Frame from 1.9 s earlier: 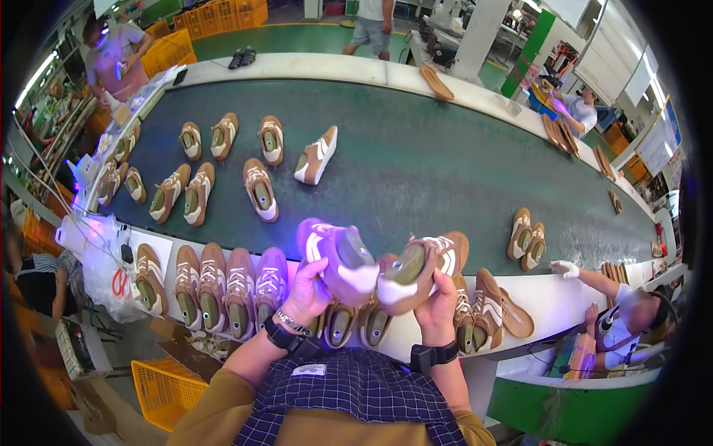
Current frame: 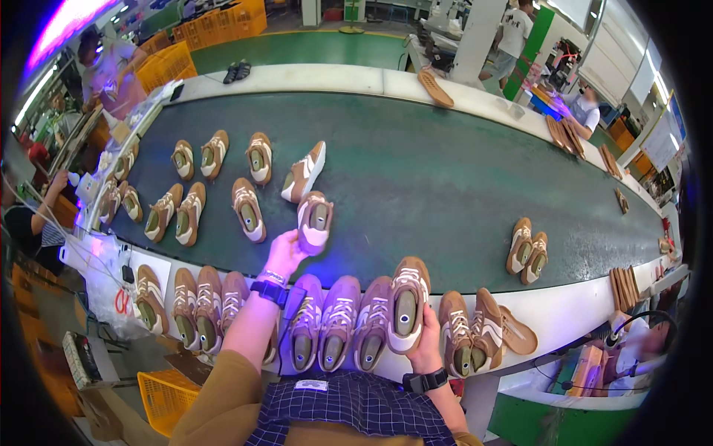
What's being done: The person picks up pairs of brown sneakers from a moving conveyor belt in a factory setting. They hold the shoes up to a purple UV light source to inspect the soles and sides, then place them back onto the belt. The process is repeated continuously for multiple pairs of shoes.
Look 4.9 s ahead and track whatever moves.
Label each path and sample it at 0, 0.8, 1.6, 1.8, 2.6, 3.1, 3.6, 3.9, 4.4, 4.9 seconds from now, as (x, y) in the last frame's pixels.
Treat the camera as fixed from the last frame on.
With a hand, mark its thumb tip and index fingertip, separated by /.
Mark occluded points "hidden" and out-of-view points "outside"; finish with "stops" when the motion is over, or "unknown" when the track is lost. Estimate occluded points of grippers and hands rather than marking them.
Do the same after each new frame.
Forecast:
brown sneaker with white stripes: (314, 223) (302, 215) stops
brown sneaker with white stripes: (408, 303) (365, 160) stops
brown sneaker with white stripes: (373, 323) (373, 323) (373, 323) (389, 335) (393, 309) (345, 315) (349, 306) (348, 310) (333, 311) (337, 298)
brown sneaker with white stripes: (519, 245) (519, 245) (515, 239) (508, 246) (519, 256) (405, 312) (397, 304) (393, 310) (397, 321) (397, 312)
left hand: (296, 230)/(307, 228) (344, 299)/(346, 292) (383, 304)/(379, 291) (386, 343)/(381, 330) (384, 335)/(385, 306) (334, 345)/(338, 310) (342, 327)/(343, 289) (333, 313)/(353, 302) (315, 310)/(349, 314) (322, 305)/(345, 296)
right hand: (426, 304)/(407, 293) (441, 200)/(451, 196) (498, 251)/(514, 247) (493, 260)/(511, 250) (529, 281)/(509, 258) (427, 344)/(409, 309) (433, 316)/(407, 295) (429, 310)/(401, 299) (415, 318)/(382, 315) (399, 318)/(382, 296)

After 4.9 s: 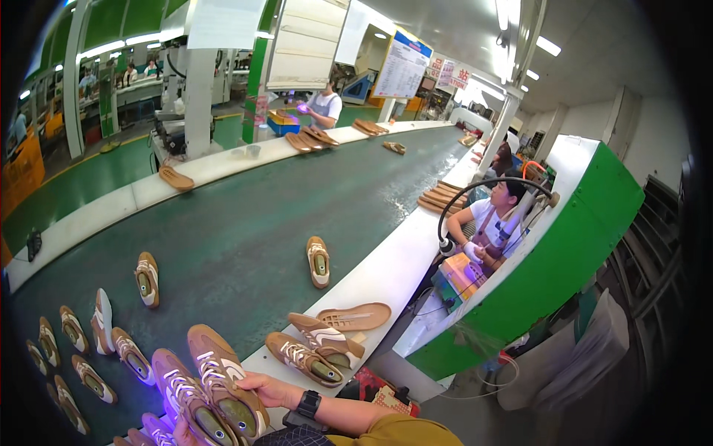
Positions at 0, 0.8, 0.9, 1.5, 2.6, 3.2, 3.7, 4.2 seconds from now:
brown sneaker with white stripes: (189, 398) (180, 409) (181, 409) (183, 406) (185, 408) (126, 362) stops
brown sneaker with white stripes: (227, 379) (259, 351) (260, 351) (258, 353) (266, 354) (245, 382) (163, 286) (156, 298)
brown sneaker with white stripes: (226, 427) (226, 427) (226, 427) (226, 427) (226, 427) (226, 427) (226, 427) (214, 418)
left hand: (187, 410)/(198, 394) (173, 412)/(170, 401) (173, 412)/(170, 400) (175, 408)/(174, 397) (180, 409)/(178, 400) (134, 372)/(135, 366) (183, 413)/(178, 406) (223, 440)/(203, 432)
right hand: (237, 382)/(217, 375) (244, 355)/(235, 351) (244, 355)/(234, 351) (243, 356)/(234, 353) (245, 361)/(242, 352) (247, 370)/(231, 375) (177, 283)/(169, 291) (303, 271)/(315, 262)

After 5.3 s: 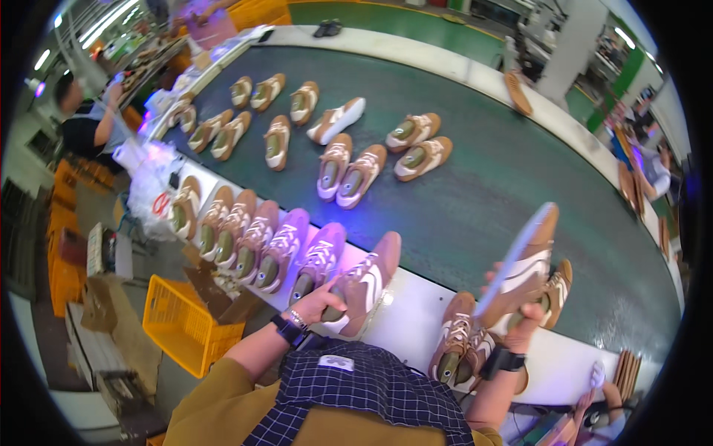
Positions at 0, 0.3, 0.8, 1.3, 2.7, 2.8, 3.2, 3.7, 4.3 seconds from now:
brown sneaker with white stripes: (518, 268) (430, 289) (415, 293) (409, 280) (438, 277) (435, 277) (435, 279) (434, 282) (445, 287)
brown sneaker with white stripes: (362, 284) (362, 275) (351, 270) (362, 265) (331, 241) (332, 242) (337, 242) (337, 242) (344, 246)
left hand: (342, 308)/(355, 279) (335, 305)/(355, 270) (317, 302)/(340, 255) (322, 268)/(357, 249) (318, 240)/(323, 225) (319, 240)/(324, 226) (324, 239)/(329, 226) (326, 239)/(331, 229) (336, 247)/(339, 236)
right hand: (525, 304)/(517, 262) (444, 330)/(435, 288) (420, 337)/(423, 291) (402, 326)/(431, 276) (437, 282)/(441, 266) (434, 282)/(437, 267) unknown

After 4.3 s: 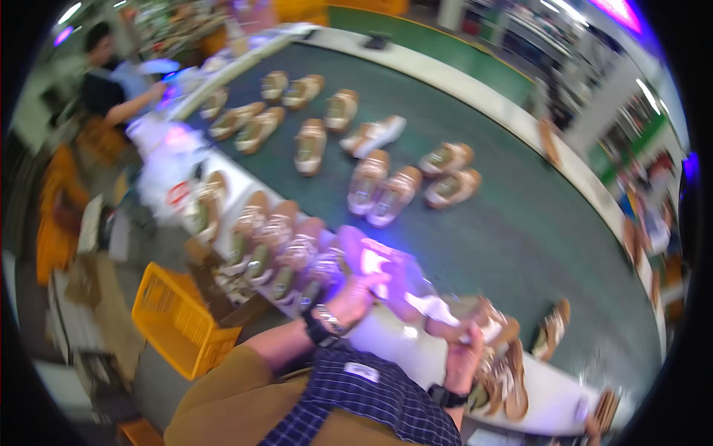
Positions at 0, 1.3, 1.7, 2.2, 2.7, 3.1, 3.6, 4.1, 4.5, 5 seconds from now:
brown sneaker with white stripes: (470, 320) (474, 197) (464, 211) stops
brown sneaker with white stripes: (384, 273) (411, 218) stops
brown sneaker with white stripes: (366, 282) (366, 282) (366, 282) (362, 287) (394, 305) (402, 309) (393, 309) (386, 308) (382, 308) (380, 278)
brown sneaker with white stripes: (550, 329) (550, 329) (546, 325) (548, 311) (502, 324) (448, 327) (435, 333) (429, 334) (418, 318) (474, 314)
left hand: (387, 278)/(389, 267) (383, 282)/(388, 276) (377, 298)/(374, 289) (355, 318)/(343, 291) (382, 336)/(376, 299) (377, 346)/(387, 294) (352, 340)/(385, 296) (350, 332)/(385, 294) (363, 308)/(384, 284) (375, 276)/(384, 260)
right hand: (474, 328)/(473, 317) (487, 246)/(483, 237) (537, 329)/(545, 321) (548, 315)/(543, 311) (519, 344)/(481, 319) (467, 341)/(431, 323) (461, 346)/(405, 338) (450, 346)/(399, 333) (437, 325)/(414, 311) (481, 323)/(480, 301)

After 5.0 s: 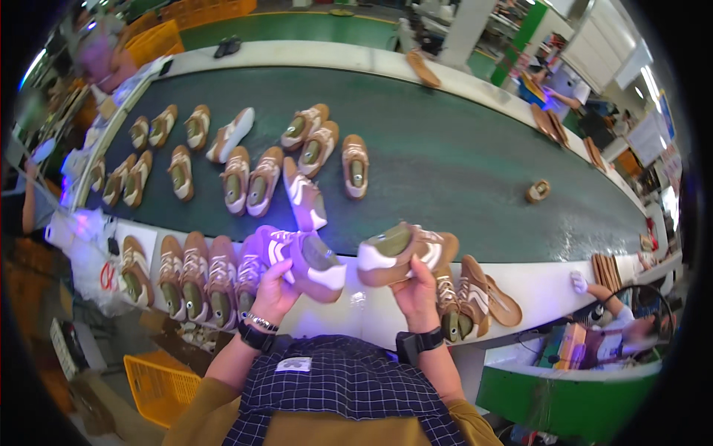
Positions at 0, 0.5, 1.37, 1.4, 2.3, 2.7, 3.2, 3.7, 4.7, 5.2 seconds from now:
brown sneaker with white stripes: (304, 126) (304, 126) (304, 126) (304, 126) (304, 126) (304, 126) (304, 126) (304, 126) (304, 126) (277, 121)
brown sneaker with white stripes: (317, 148) (317, 148) (317, 148) (317, 148) (317, 148) (317, 148) (317, 148) (317, 148) (291, 142) (305, 121)
brown sneaker with white stripes: (299, 262) (290, 259) (293, 261) (293, 260) (365, 268) (339, 221) (309, 226) (313, 203) (304, 204) (304, 204)
brown sneaker with white stripes: (407, 253) (391, 259) (395, 266) (396, 265) (408, 285) (428, 161) (396, 156) stops
left hand: (291, 263)/(295, 244) (283, 260)/(284, 247) (289, 261)/(290, 249) (289, 262)/(290, 249) (351, 261)/(368, 260) (327, 216)/(342, 217) (299, 225)/(307, 223) (316, 197)/(298, 176) (274, 158)/(265, 156) (261, 134)/(248, 128)
right hand: (415, 258)/(405, 239) (400, 261)/(390, 249) (399, 268)/(389, 256) (399, 268)/(390, 256) (427, 282)/(404, 278) (445, 162)/(430, 164) (463, 177)/(469, 177) (524, 192)/(533, 204) (523, 196)/(529, 207) unknown

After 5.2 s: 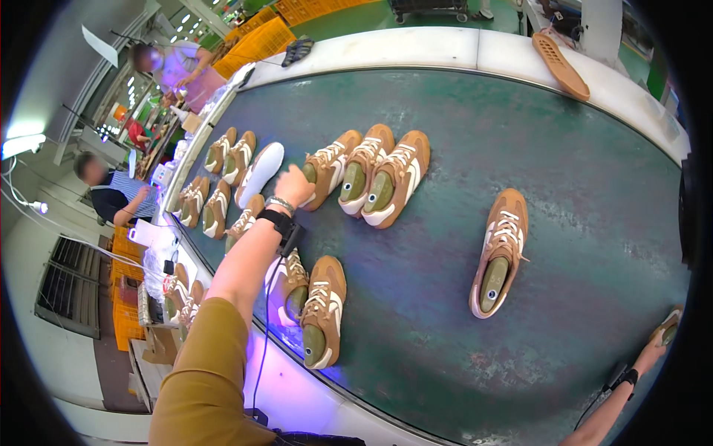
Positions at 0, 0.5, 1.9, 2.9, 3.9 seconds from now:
brown sneaker with white stripes: (329, 168) (338, 154) (324, 159) stops
brown sneaker with white stripes: (289, 288) (289, 288) (289, 288) (291, 267) (283, 278)
brown sneaker with white stripes: hidden hidden outside outside (320, 440)
left hand: (313, 182)/(299, 172) (322, 169)/(313, 160) (329, 351)/(316, 306) (322, 299)/(296, 266) (242, 219)/(250, 221)

